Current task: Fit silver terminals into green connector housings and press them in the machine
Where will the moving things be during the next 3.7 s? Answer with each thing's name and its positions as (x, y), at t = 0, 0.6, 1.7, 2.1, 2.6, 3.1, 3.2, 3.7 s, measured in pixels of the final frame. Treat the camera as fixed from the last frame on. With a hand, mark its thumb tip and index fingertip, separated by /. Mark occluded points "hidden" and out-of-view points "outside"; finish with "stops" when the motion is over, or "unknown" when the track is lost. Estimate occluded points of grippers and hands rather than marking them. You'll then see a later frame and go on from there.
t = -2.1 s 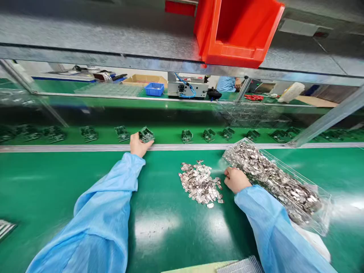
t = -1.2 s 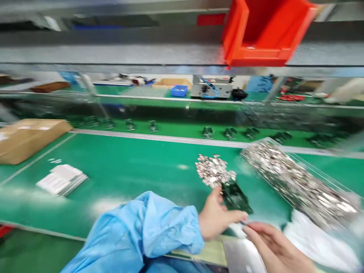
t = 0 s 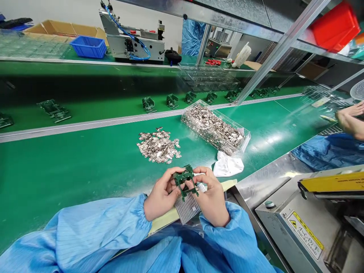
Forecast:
green connector housing: (186, 181) (184, 183) (207, 185) (207, 183) (206, 181) (206, 188) (209, 191) (212, 196)
gridded sheet of small pads: (188, 207) (188, 207) (198, 210) (197, 209) (198, 209) (199, 211) (199, 211) hidden
left hand: (185, 186)/(184, 172) (184, 184)/(183, 174) (212, 192)/(203, 179) (207, 188)/(204, 177) (206, 187)/(203, 174) (204, 191)/(203, 177) (204, 192)/(203, 179) (204, 199)/(206, 187)
right hand: (188, 180)/(190, 185) (187, 183)/(190, 186) (213, 206)/(204, 212) (211, 207)/(203, 215) (195, 209)/(193, 220) (224, 207)/(219, 204) (220, 202)/(218, 200) (212, 196)/(212, 200)

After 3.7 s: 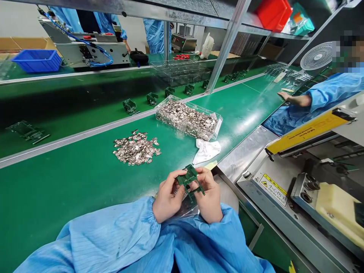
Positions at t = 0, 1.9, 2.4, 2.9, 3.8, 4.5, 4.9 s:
green connector housing: hidden (254, 192) (246, 183) (108, 107) (116, 107) stops
green connector housing: (27, 132) (27, 132) (27, 132) (27, 132) (12, 116) (127, 161) (162, 178)
small silver terminal: hidden hidden hidden hidden hidden (168, 169) (170, 181)
left hand: (184, 185)/(185, 173) (258, 203)/(265, 188) (246, 190)/(255, 171) (113, 109)/(99, 100) (68, 132)/(29, 122) (146, 170)/(134, 154) (169, 187)/(161, 170)

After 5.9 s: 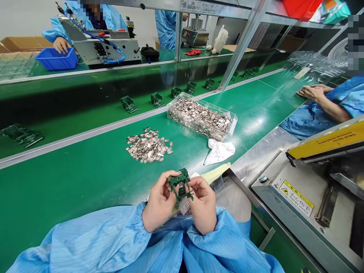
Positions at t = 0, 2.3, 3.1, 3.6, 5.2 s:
green connector housing: (181, 186) (205, 170) (211, 184) (227, 197) hidden
gridded sheet of small pads: (184, 205) (196, 199) hidden hidden hidden
left hand: (182, 186)/(180, 176) (203, 173)/(197, 161) (205, 187)/(203, 173) (214, 195)/(216, 180) (278, 212)/(284, 195)

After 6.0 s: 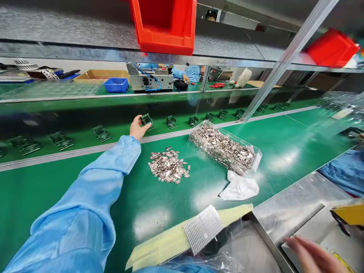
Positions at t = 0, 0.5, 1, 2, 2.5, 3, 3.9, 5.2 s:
green connector housing: (146, 121) (154, 125) stops
green connector housing: (101, 133) (101, 133) (119, 150) (198, 225) (200, 225) (201, 225) (201, 224) (224, 221)
gridded sheet of small pads: (203, 229) (203, 229) (203, 229) (203, 229) (203, 229) (203, 229) (203, 229) (212, 242)
small silver terminal: hidden (190, 166) (204, 183) hidden hidden hidden hidden hidden
left hand: (153, 125)/(145, 116) (114, 143)/(104, 138) unknown

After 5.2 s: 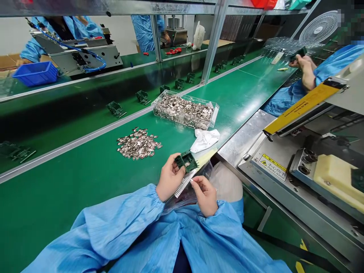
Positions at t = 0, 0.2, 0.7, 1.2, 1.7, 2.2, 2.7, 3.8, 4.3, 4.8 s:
green connector housing: hidden hidden hidden hidden hidden outside outside (258, 177) (202, 133) (105, 113)
green connector housing: (186, 162) (186, 160) (189, 165) (190, 166) (192, 169) (235, 190) outside hidden hidden hidden
gridded sheet of small pads: (185, 182) (185, 182) (181, 186) hidden hidden hidden hidden hidden (171, 178) (171, 178)
left hand: (189, 165)/(183, 156) (188, 165)/(182, 156) (188, 169)/(184, 158) (186, 170)/(185, 159) (187, 171)/(187, 161) (227, 191)/(231, 169) outside (253, 184)/(262, 169) (196, 144)/(203, 123) (109, 112)/(92, 107)
right hand: (191, 181)/(191, 182) (194, 180)/(193, 183) (192, 169)/(191, 170) (190, 167)/(190, 169) (190, 167)/(194, 172) (243, 211)/(249, 177) outside unknown

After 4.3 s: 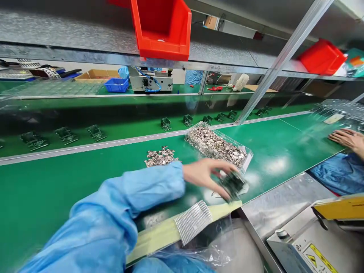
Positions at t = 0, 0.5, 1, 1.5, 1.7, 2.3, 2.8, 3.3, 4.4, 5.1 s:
green connector housing: (232, 184) (146, 125) (151, 125) stops
green connector housing: (96, 133) (96, 133) (96, 133) (126, 142) (163, 185) (182, 203) (180, 204) (187, 213) (206, 196) (188, 213)
gridded sheet of small pads: (193, 221) (193, 221) (193, 221) (193, 221) (193, 221) (193, 221) (193, 221) (193, 221) (215, 218) (221, 210)
small silver terminal: hidden hidden hidden (204, 199) (192, 202) hidden hidden hidden hidden hidden
left hand: (225, 196)/(237, 175) (150, 127)/(140, 120) (101, 143)/(83, 135) (137, 150)/(126, 142) (172, 197)/(164, 177) (184, 217)/(182, 196) (180, 209)/(181, 197) (186, 214)/(184, 202) (209, 202)/(201, 190) (188, 218)/(181, 210)

